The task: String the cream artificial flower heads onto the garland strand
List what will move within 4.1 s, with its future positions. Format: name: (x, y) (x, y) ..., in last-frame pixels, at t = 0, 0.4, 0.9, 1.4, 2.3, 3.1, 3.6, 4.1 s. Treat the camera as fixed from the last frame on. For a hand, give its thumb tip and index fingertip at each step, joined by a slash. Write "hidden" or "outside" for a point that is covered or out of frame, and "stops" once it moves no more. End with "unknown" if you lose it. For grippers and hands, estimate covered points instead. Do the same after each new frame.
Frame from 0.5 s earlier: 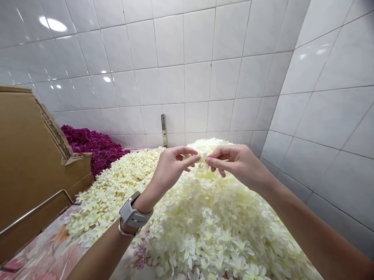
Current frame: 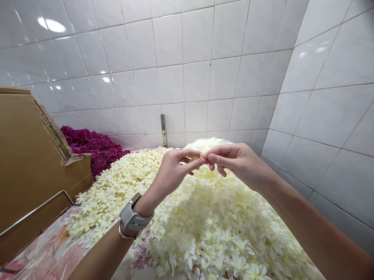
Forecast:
left hand: (209, 161)/(209, 163) (206, 154)/(211, 160) (208, 156)/(206, 156) (207, 157)/(205, 161) (209, 165)/(208, 167) (187, 155)/(189, 150) (207, 159)/(205, 153) (207, 158)/(204, 160)
right hand: (206, 157)/(204, 165) (208, 154)/(209, 157) (208, 156)/(218, 164) (206, 158)/(207, 165) (206, 164)/(213, 170) (223, 146)/(226, 149) (208, 160)/(215, 164) (206, 161)/(207, 164)

